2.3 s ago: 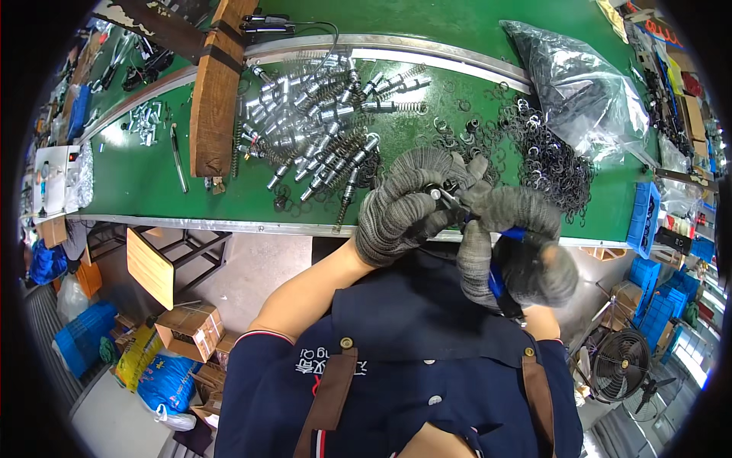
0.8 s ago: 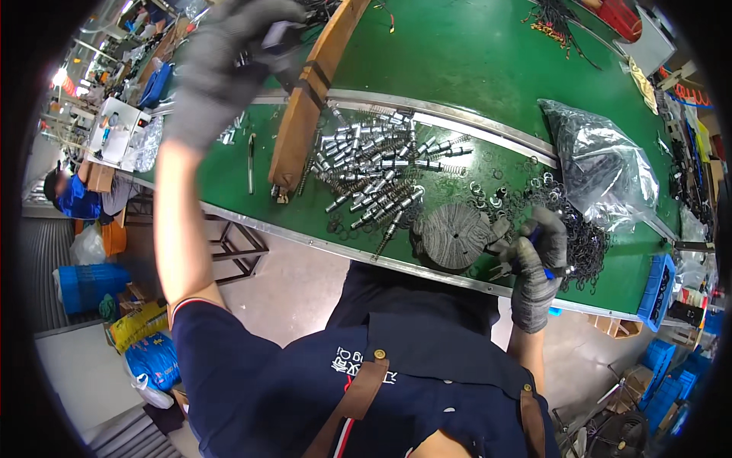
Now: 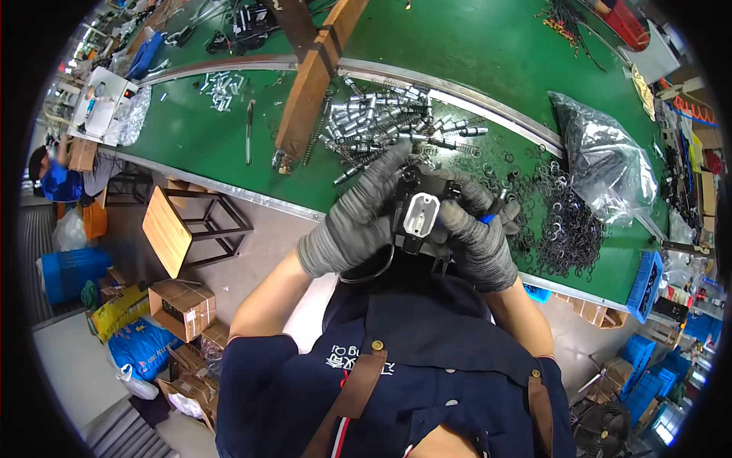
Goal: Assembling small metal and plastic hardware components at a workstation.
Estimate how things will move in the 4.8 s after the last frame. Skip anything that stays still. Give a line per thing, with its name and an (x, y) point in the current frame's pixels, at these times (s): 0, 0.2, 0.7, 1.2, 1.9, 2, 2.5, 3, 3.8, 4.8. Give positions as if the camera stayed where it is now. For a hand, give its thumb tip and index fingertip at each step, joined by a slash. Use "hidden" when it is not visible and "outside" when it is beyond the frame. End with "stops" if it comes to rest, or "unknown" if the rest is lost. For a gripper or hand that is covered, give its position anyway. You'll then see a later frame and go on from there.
blue-handled pliers: (489, 215) (430, 220) (350, 74) (481, 176) (527, 230) (528, 227) (590, 206) (568, 209) stops
black brake cylinder housing with cable: (421, 212) (382, 227) (384, 212) (427, 221) (471, 229) (473, 227) (478, 227) (477, 222) (480, 219) (482, 218)
silver piston with spring: hidden hidden hidden (447, 177) (503, 209) (502, 218) (490, 209) hidden hidden hidden
left hand: (417, 235)/(406, 148) (368, 206)/(388, 191) (405, 255)/(391, 171) (454, 252)/(438, 163) (492, 245)/(493, 185) (494, 239)/(494, 177) (477, 239)/(496, 208) (487, 228)/(488, 190) (477, 207)/(493, 202) (476, 209)/(495, 201)
right hand: (443, 206)/(428, 178) (386, 222)/(383, 194) (352, 86)/(367, 76) (442, 205)/(455, 180) (489, 231)/(502, 215) (486, 238)/(516, 202) (586, 215)/(620, 193) (567, 226)/(592, 191) (566, 211)/(595, 201) (564, 201)/(597, 203)

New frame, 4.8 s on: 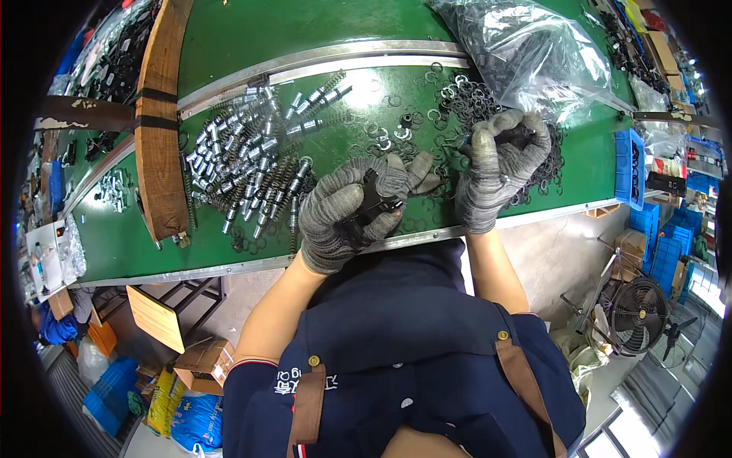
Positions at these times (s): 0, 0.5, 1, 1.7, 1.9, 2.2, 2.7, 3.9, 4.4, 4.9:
blue-handled pliers: (486, 142) (403, 198) (365, 220) (364, 177) (363, 168) (363, 151) (417, 130) (416, 224) (398, 227) (390, 227)
black brake cylinder housing with cable: (375, 200) (389, 209) (389, 210) (386, 221) (382, 221) (364, 228) (373, 204) (387, 212) (384, 211) (386, 204)
left hand: (350, 205)/(380, 174) (394, 218)/(380, 169) (401, 222)/(389, 181) (398, 215)/(387, 184) (397, 222)/(390, 182) (391, 215)/(375, 175) (393, 214)/(380, 174) (394, 201)/(376, 171) (395, 206)/(385, 168) (390, 202)/(383, 177)
right hand: (481, 129)/(530, 113) (552, 170)/(480, 8) (406, 174)/(374, 75) (343, 153)/(333, 135) (336, 160)/(306, 133) (329, 217)/(318, 95) (418, 121)/(416, 105) (338, 202)/(325, 60) (402, 233)/(570, 146) (399, 278)/(404, 210)

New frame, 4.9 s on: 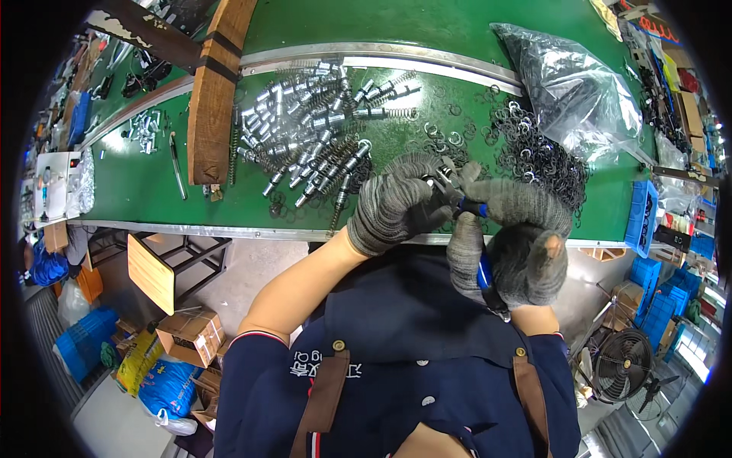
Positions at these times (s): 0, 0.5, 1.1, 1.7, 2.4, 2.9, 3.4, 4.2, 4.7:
blue-handled pliers: (469, 212) (487, 177) (518, 186) (496, 185) (476, 182) (474, 187) (474, 190) (448, 196) (397, 201)
black brake cylinder housing with cable: (432, 203) (433, 196) (165, 152) hidden hidden hidden hidden hidden hidden
small silver pin: hidden hidden hidden hidden hidden hidden hidden (372, 194) (272, 215)
left hand: (436, 202)/(434, 177) (429, 190)/(453, 165) (155, 118)/(177, 112) (150, 129)/(143, 129) (159, 118)/(150, 117) (160, 138)/(153, 128) (141, 134)/(139, 130) (374, 204)/(382, 184) (274, 237)/(288, 209)
right hand: (468, 257)/(482, 200) (492, 165)/(593, 115) (527, 164)/(570, 116) (494, 164)/(511, 121) (453, 168)/(460, 131) (455, 177)/(458, 145) (454, 182)/(458, 151) (418, 251)/(450, 111) (385, 201)/(390, 127)

